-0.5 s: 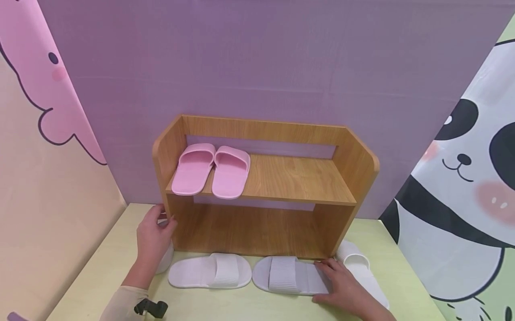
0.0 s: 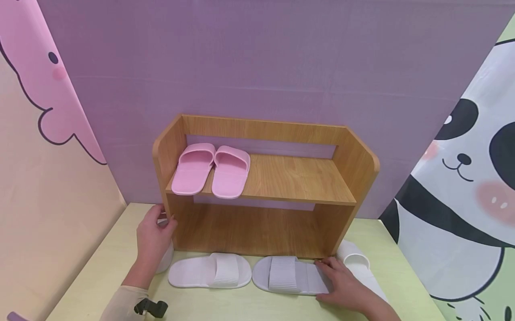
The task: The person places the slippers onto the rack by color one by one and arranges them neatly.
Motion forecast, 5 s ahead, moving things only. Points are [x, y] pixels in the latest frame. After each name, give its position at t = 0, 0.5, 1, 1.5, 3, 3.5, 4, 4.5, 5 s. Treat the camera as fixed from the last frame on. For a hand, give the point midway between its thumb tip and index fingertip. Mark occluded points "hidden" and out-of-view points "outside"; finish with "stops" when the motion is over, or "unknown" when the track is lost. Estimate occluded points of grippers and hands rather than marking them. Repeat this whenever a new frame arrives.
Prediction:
light gray slipper: [292, 276] [292, 276] [294, 269] [293, 258] [299, 233] [303, 212] [316, 191] [322, 179] [324, 182]
right hand: [321, 277] [321, 280] [325, 273] [323, 265] [333, 245] [333, 227] [342, 212] [346, 200] [345, 196]

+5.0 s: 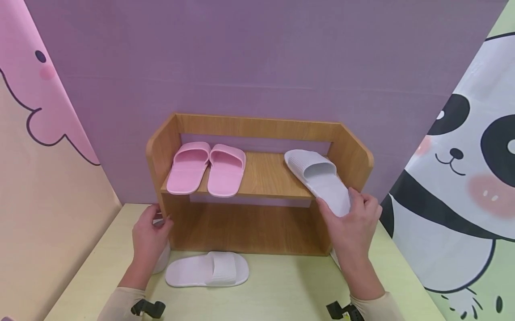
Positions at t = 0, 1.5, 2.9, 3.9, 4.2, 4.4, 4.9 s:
right hand: [340, 193] [337, 191] [350, 208] stops

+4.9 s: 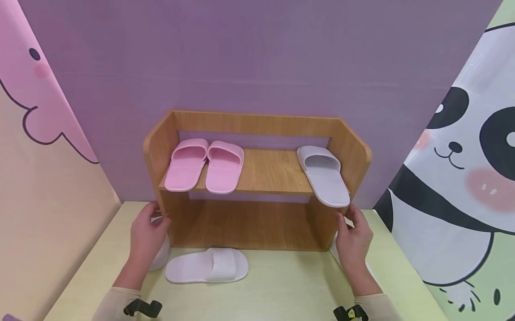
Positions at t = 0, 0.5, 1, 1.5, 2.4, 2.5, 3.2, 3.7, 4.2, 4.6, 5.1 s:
light gray slipper: [163, 245] [163, 245] [163, 245] [163, 245] [156, 236] [157, 235] [146, 212] [140, 196] [135, 184] [131, 174] [119, 164]
left hand: [179, 208] [175, 212] [165, 229] [170, 238] [169, 248] [168, 247] [157, 228] [153, 217] [150, 206] [148, 198] [140, 192]

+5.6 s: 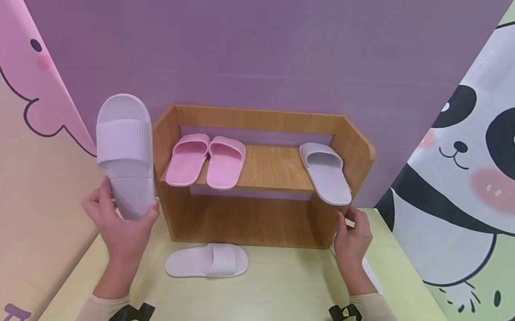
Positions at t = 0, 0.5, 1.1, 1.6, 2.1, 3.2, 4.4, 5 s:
light gray slipper: [127, 158] [165, 159] [211, 156] [244, 160] [260, 155] [277, 164] [286, 169] [287, 170]
left hand: [149, 187] [178, 188] [213, 184] [242, 181] [261, 176] [281, 181] [294, 191] [296, 190]

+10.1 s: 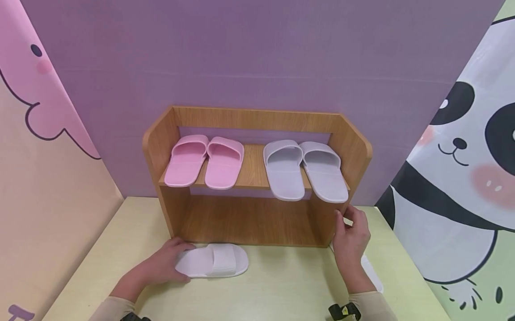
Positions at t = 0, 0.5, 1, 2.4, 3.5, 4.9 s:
white slipper: [208, 260] [210, 260] [213, 253] [217, 222] [209, 214] [207, 217]
left hand: [206, 261] [206, 263] [209, 258] [218, 234] [217, 223] [216, 227]

